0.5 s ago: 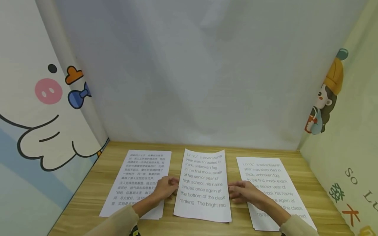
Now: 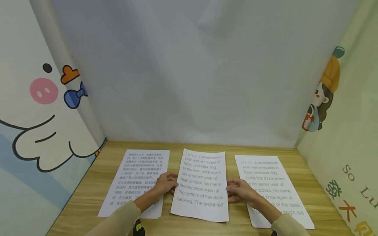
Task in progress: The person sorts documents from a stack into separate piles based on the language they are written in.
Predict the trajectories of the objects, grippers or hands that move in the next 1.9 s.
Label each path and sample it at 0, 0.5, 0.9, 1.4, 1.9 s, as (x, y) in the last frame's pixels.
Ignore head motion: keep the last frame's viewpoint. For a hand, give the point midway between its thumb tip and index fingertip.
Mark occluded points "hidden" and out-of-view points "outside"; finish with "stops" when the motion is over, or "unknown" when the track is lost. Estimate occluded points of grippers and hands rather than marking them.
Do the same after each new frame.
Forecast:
sheet of paper with English text: (201, 185) (201, 184) (204, 180) (214, 177) hidden
left hand: (177, 176) (176, 178) (178, 174) (186, 172) unknown
right hand: (221, 181) (221, 181) (223, 177) (233, 175) unknown

